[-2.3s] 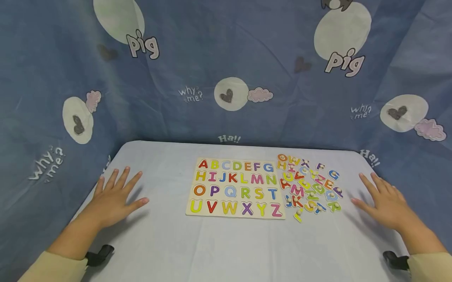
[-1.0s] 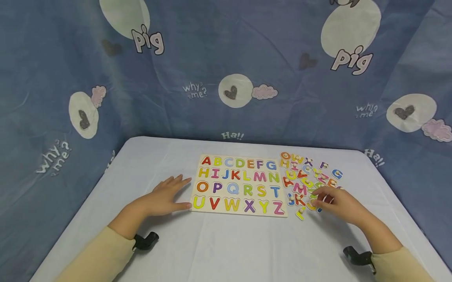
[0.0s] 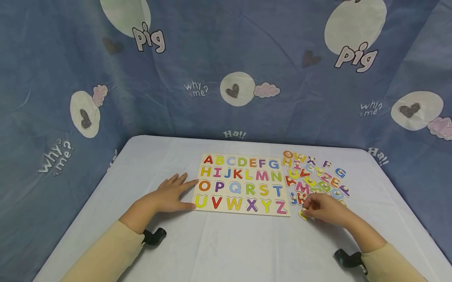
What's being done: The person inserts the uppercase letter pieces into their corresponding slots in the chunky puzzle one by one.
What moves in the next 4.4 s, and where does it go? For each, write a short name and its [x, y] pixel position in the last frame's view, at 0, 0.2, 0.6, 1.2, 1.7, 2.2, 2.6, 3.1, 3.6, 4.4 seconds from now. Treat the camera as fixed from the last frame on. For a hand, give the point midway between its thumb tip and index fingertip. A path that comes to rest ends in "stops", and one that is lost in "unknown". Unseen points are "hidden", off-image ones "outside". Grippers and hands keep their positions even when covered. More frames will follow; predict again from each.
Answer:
yellow letter L piece: [303, 214] [303, 214] [301, 209] [282, 188] [258, 176] [249, 175] stops
right hand: [296, 211] [296, 211] [293, 206] [273, 187] [250, 175] [242, 174] [240, 175] [241, 174] [257, 173] [292, 184]

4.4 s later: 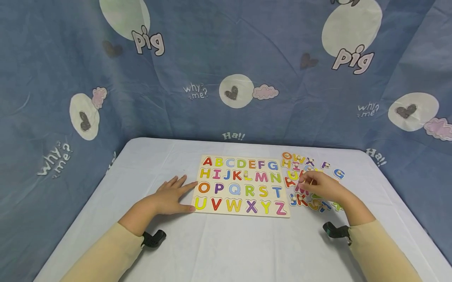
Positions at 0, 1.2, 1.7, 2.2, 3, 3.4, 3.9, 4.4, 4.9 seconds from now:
pink letter M piece: [302, 189] [302, 185] [288, 179] [267, 176] [260, 177] stops
right hand: [292, 185] [296, 187] [282, 180] [262, 176] [253, 176] [254, 176] [272, 174] [296, 184] [308, 191]

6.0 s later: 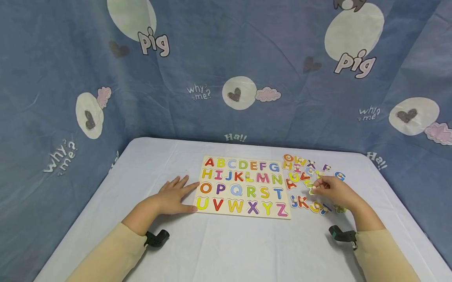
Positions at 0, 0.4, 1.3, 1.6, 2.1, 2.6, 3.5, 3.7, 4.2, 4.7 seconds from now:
green letter N piece: [314, 190] [291, 183] [277, 179] stops
red letter A piece: [290, 184] [290, 184] [290, 184] [290, 184] [290, 184] [290, 184] [291, 184] [290, 180] [266, 166] [234, 160]
right hand: [304, 190] [286, 181] [270, 179] [270, 178] [273, 176] [284, 181] [283, 183] [281, 180] [257, 169] [226, 159]

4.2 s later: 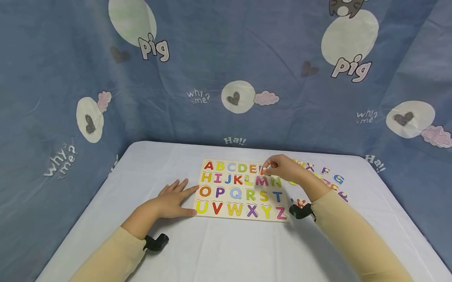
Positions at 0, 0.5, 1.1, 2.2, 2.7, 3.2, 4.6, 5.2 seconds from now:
red letter A piece: [265, 169] [233, 163] [210, 165] stops
right hand: [256, 171] [225, 162] [203, 163] [201, 165] [201, 164] [202, 164] [283, 196] [286, 204]

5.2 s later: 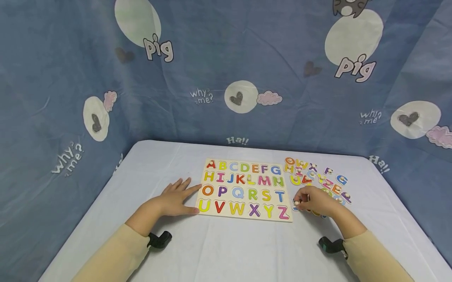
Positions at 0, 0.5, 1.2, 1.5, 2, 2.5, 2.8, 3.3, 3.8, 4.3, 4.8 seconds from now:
blue letter J piece: [297, 205] [282, 194] [234, 178] [231, 179] stops
right hand: [288, 204] [278, 190] [230, 175] [225, 177] [225, 179] [230, 173] [247, 174] [280, 190] [295, 200] stops

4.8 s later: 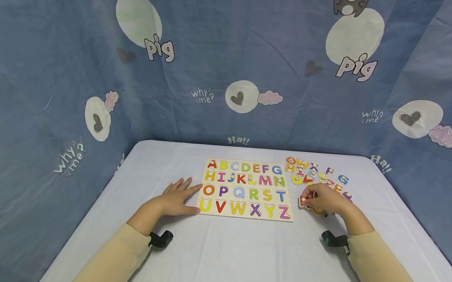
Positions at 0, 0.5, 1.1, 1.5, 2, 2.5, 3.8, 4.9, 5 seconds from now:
red letter K piece: [304, 202] [287, 188] [255, 176] [242, 178] stops
right hand: [295, 202] [279, 188] [247, 177] [235, 177] [232, 177] [233, 176] [299, 195] [311, 211] [311, 211]

